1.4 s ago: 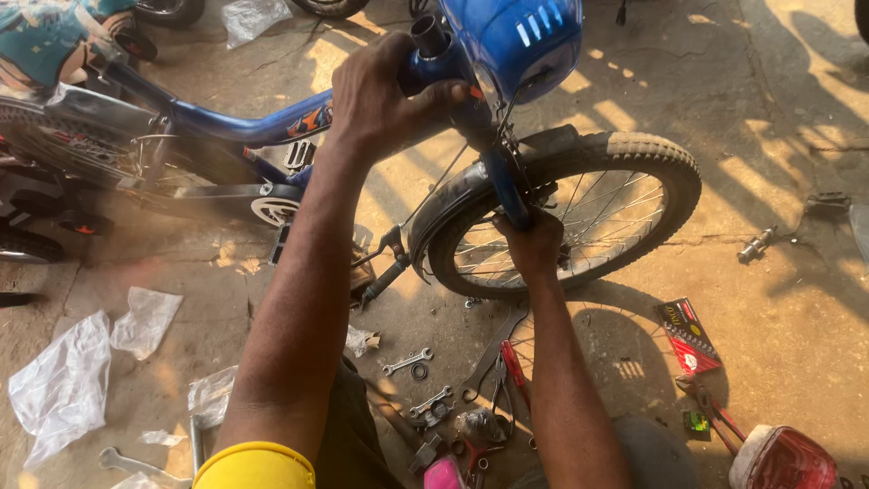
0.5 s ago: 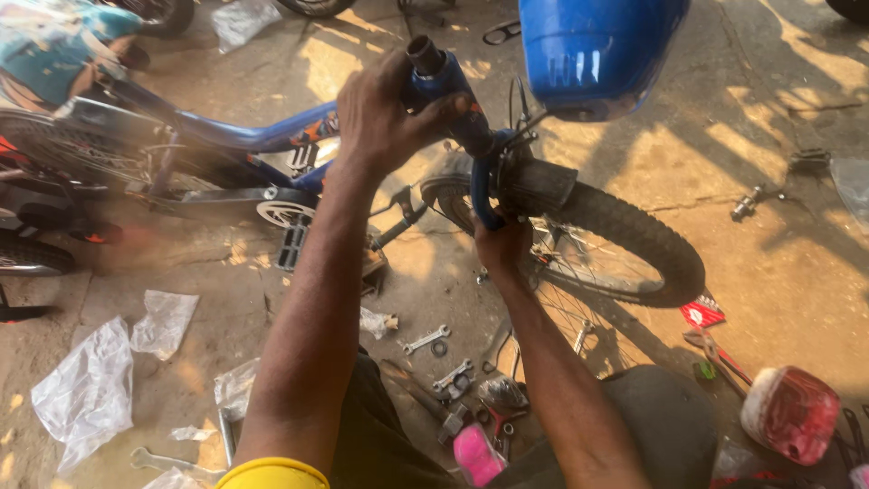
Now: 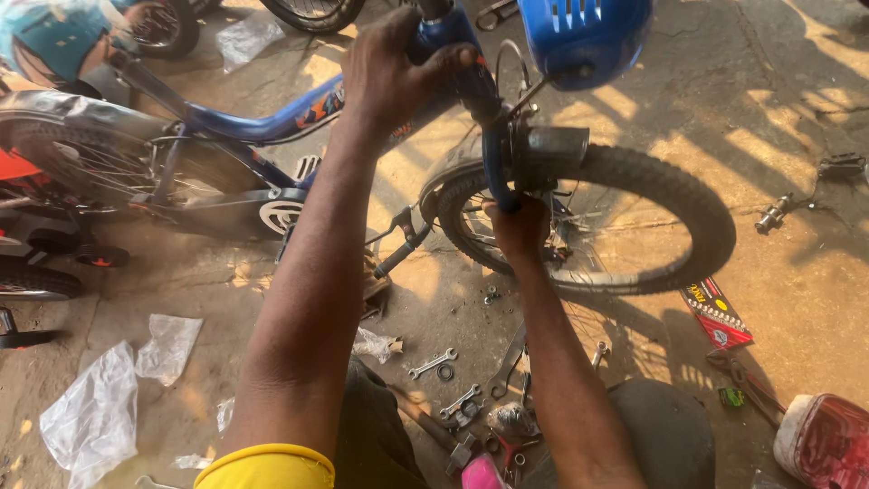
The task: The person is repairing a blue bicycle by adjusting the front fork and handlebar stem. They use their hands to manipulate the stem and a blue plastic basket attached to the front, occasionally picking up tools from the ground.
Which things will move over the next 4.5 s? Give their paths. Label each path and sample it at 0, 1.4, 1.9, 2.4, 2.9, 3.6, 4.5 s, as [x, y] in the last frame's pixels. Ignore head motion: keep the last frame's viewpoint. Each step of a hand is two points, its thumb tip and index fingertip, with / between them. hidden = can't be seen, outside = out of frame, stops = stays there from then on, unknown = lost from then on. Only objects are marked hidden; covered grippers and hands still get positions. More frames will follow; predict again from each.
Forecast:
blue bicycle with basket: [401, 133] [440, 162] [455, 159] [406, 103] [335, 108] [349, 133] [345, 145]
dark headset cup: hidden hidden hidden [476, 427] [510, 273] [483, 37] [478, 44]
left hand: [471, 61]/[439, 30] [472, 132]/[480, 94] [453, 110]/[462, 47] [434, 126]/[440, 63] [473, 121]/[470, 55] [491, 119]/[495, 33] [458, 46]/[476, 35]
right hand: [485, 202]/[498, 203] [519, 247]/[533, 238] [529, 274]/[553, 258] [460, 423]/[484, 425] [493, 281]/[506, 266] [482, 79]/outside [674, 153]/[676, 147]

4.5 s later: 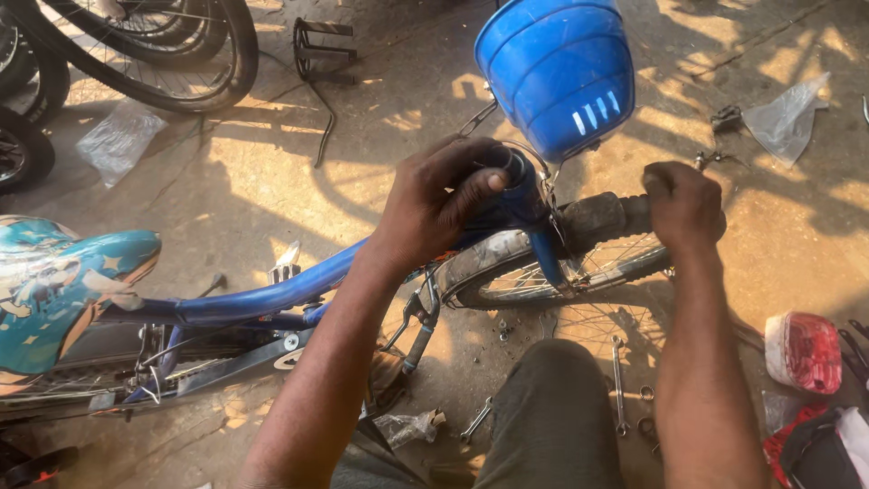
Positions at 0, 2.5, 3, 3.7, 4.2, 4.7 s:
blue bicycle with basket: [353, 269] hidden [438, 216] [316, 267] stops
ball bearing ring: [648, 394] [646, 396] [611, 347] [463, 140] [472, 147] [478, 158]
right hand: [650, 176]/[647, 169] [641, 396]/[662, 384] [650, 363]/[681, 349] [468, 160]/[407, 55] [468, 172]/[408, 83] [579, 202]/[578, 111]

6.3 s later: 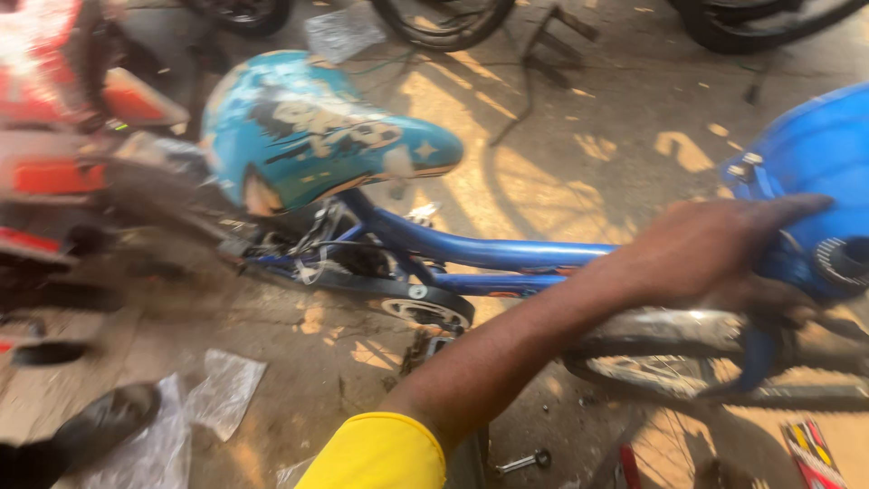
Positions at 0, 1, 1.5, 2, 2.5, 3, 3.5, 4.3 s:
blue bicycle with basket: [543, 261] [547, 259] [460, 227] [482, 294] [517, 360] [537, 429] [579, 415] [540, 440]
left hand: [806, 318]/[819, 201] [415, 244]/[401, 239] [376, 203]/[407, 202] [383, 294]/[415, 298] [348, 393]/[389, 390] [541, 473]/[520, 448] [716, 295]/[695, 247] [728, 321]/[722, 275]
right hand: [747, 451]/[759, 444] [623, 227]/[660, 228] unknown

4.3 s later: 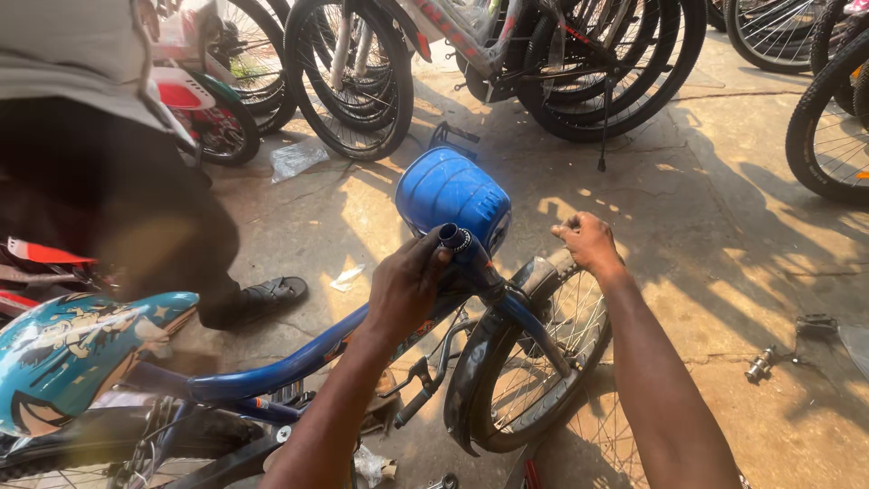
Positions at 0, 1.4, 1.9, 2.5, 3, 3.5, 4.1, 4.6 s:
black threaded headset nut: [570, 224] [573, 251] [581, 223] [491, 231] [452, 232] [458, 231] [461, 230] [453, 231]
left hand: [447, 250]/[449, 227] [450, 250]/[450, 226] [451, 251]/[446, 226] [453, 264]/[437, 212] [457, 286]/[422, 206] [457, 294]/[429, 218] [455, 298]/[438, 225] [454, 298]/[436, 226]
right hand: [549, 226]/[563, 226] [556, 242]/[569, 242] [562, 219]/[565, 216] [477, 251]/[493, 208] [432, 243]/[440, 227] [446, 244]/[455, 231] [448, 245]/[456, 226] [432, 250]/[450, 214]

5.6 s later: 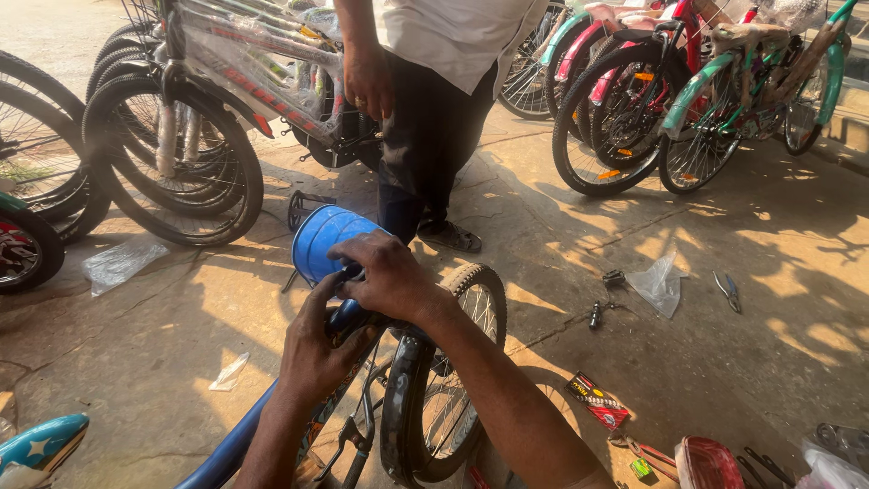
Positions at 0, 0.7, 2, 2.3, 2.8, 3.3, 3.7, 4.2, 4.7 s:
blue bicycle with basket: [269, 414] [331, 382] [257, 426] [261, 432] [259, 426] [264, 418] [265, 422] stops
left hand: [374, 329]/[337, 272] [355, 332]/[320, 275] [376, 332]/[341, 271] stops
right hand: [332, 292]/[330, 254] [316, 290]/[306, 247] [356, 294]/[342, 244] [356, 284]/[344, 232] [357, 289]/[343, 242] [364, 282]/[338, 233] [356, 291]/[340, 237] [362, 288]/[333, 243] [358, 287]/[327, 244]

